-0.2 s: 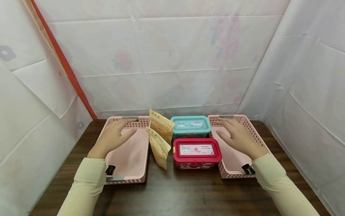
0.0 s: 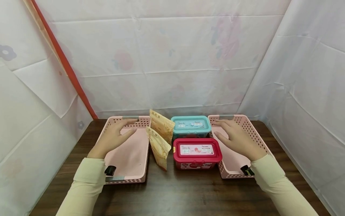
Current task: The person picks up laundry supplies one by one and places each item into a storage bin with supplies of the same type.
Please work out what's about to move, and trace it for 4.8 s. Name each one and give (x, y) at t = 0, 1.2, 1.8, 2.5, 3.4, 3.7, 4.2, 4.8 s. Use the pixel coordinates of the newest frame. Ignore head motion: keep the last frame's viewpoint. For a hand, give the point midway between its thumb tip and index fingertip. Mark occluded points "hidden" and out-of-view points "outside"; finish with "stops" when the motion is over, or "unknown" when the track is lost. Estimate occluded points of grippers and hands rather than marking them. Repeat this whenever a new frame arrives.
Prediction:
yellow stand-up pouch: (159, 148) (159, 148) (159, 148) (159, 148) (159, 147) (159, 147) (160, 143) (160, 140)
left hand: (131, 125) (140, 129) (142, 130) (143, 134) (145, 133) (145, 132) (144, 128) (144, 123)
right hand: (210, 130) (186, 141) (170, 149) (165, 158) (164, 158) (163, 157) (165, 154) (166, 151)

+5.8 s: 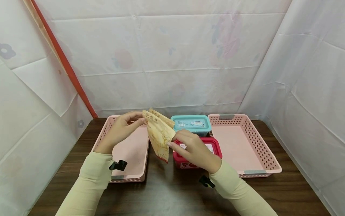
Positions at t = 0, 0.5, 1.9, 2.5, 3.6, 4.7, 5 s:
yellow stand-up pouch: (159, 134) (159, 134) (157, 131) (158, 130) (152, 128) (136, 125) (131, 124)
left hand: (141, 118) (139, 119) (134, 120) (135, 121) (127, 121) (111, 118) (105, 117)
right hand: (164, 147) (167, 145) (171, 132) (173, 126) (167, 120) (152, 117) (146, 115)

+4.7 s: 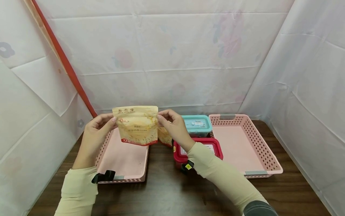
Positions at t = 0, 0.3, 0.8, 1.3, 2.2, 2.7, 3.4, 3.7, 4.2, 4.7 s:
yellow stand-up pouch: (137, 125) (131, 124) (126, 121) (125, 122) stops
left hand: (111, 118) (105, 117) (101, 113) (100, 114) (101, 116) (101, 117) (102, 117) (101, 117) (102, 117) (98, 116)
right hand: (152, 117) (146, 115) (139, 113) (136, 114) (134, 117) stops

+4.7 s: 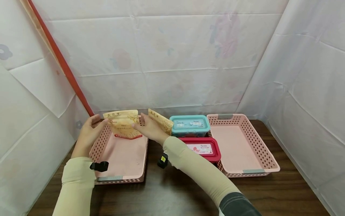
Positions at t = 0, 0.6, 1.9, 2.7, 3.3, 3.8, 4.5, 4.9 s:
left hand: (97, 117) (95, 115) (124, 117) (139, 119) (143, 119) (144, 116) stops
right hand: (131, 118) (132, 118) (154, 129) (167, 134) (169, 133) (168, 131) (166, 132) (166, 133)

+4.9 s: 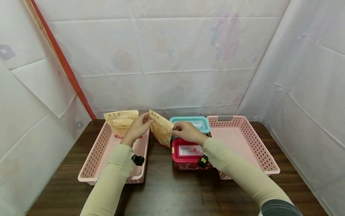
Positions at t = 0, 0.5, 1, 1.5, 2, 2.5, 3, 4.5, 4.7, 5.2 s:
yellow stand-up pouch: (161, 128) (162, 128) (161, 128) (162, 124) (163, 121) (162, 120) (162, 117) (167, 117) stops
left hand: (146, 116) (146, 116) (145, 115) (145, 110) (144, 107) (144, 105) (144, 102) (145, 106) stops
right hand: (167, 134) (167, 134) (167, 133) (168, 129) (170, 125) (170, 123) (171, 119) (180, 111) stops

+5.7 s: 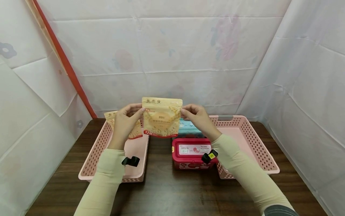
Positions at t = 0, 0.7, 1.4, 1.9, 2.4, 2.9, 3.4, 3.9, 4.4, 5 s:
yellow stand-up pouch: (162, 117) (152, 119) (139, 123) (130, 125) (124, 128) (121, 132) (119, 133) stops
left hand: (139, 107) (129, 108) (115, 113) (104, 116) (98, 120) (95, 124) (95, 127) (95, 129) stops
right hand: (176, 111) (167, 114) (154, 117) (143, 119) (136, 122) (131, 126) (129, 128) (128, 129) stops

